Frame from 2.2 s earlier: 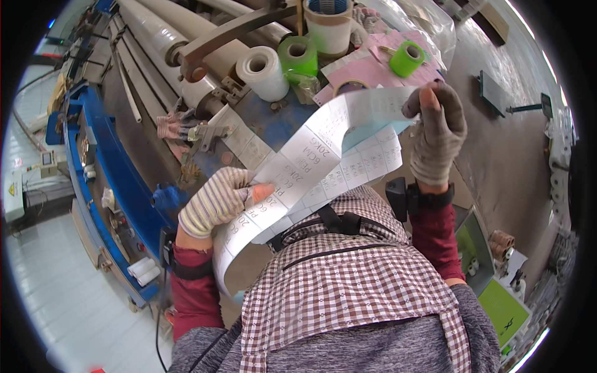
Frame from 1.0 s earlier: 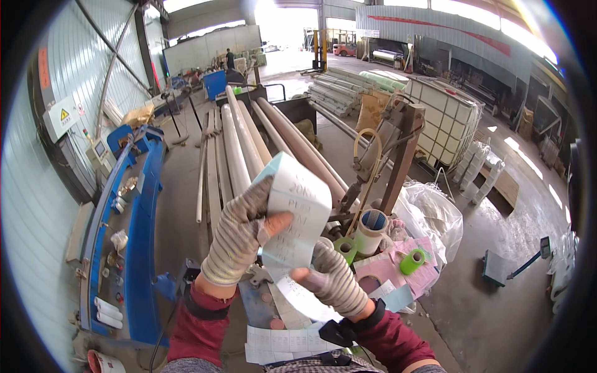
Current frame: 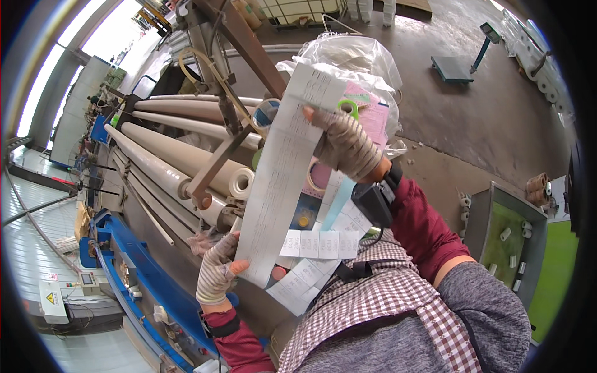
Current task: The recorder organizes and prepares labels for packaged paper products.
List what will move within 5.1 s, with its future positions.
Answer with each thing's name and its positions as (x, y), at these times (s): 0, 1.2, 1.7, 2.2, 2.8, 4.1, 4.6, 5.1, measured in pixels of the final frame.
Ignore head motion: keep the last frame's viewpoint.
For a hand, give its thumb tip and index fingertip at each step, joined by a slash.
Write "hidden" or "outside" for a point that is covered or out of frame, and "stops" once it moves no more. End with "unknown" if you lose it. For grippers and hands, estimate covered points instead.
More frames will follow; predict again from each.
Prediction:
long white label strip with blue backing: (280, 177) (369, 135) (345, 119) (356, 165) (343, 194) (310, 173) (292, 170) (341, 254)
left hand: (250, 266)/(241, 233) (327, 232)/(320, 208) (295, 201)/(295, 192) (293, 248)/(292, 236) (290, 264)/(289, 253) (284, 270)/(286, 251) (266, 270)/(265, 253) (269, 315)/(272, 308)
right hand: (310, 107)/(291, 103) (389, 11)/(374, 3) outside (431, 11)/(423, 11) (414, 35)/(409, 38) (452, 40)/(437, 35) (466, 54)/(456, 41) (472, 147)/(455, 130)

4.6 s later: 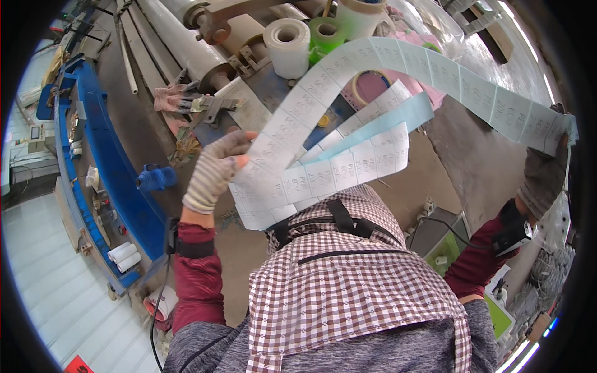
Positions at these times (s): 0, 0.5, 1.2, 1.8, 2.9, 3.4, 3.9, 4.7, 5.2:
long white label strip with blue backing: (382, 56) (364, 185) (432, 230) (429, 236) (327, 161) (360, 170) (313, 94) (312, 138) (295, 123)
bunch of white and blue label strips: (340, 163) (340, 163) (340, 163) (340, 163) (340, 163) (407, 138) hidden hidden hidden
thin beige tape roll: (370, 88) (370, 88) (370, 88) (370, 88) (370, 88) (370, 88) (376, 89) (350, 94) (334, 89)
left hand: (251, 159)/(256, 135) (222, 220)/(227, 210) (388, 218)/(415, 187) (402, 221)/(420, 208) (304, 194)/(304, 177) (326, 184)/(336, 156) (288, 115)/(295, 93) (315, 111)/(310, 88) (304, 213)/(317, 208)
right hand: (564, 130)/(559, 114) (517, 180)/(515, 156) (506, 180)/(496, 143) (490, 172)/(470, 154) (378, 186)/(365, 183) (354, 185)/(350, 170) (364, 124)/(364, 105) (354, 119)/(353, 111) (355, 160)/(348, 151)

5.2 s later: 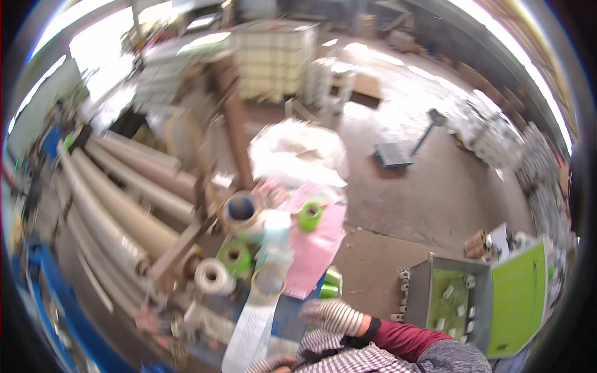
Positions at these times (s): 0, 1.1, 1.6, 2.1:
left hand: (292, 372)/(299, 364) (460, 279)/(459, 279) (410, 292)/(408, 290) (422, 271)/(411, 279)
right hand: (310, 319)/(302, 316) (427, 336)/(424, 335) (442, 332)/(438, 330) (448, 303)/(444, 301)

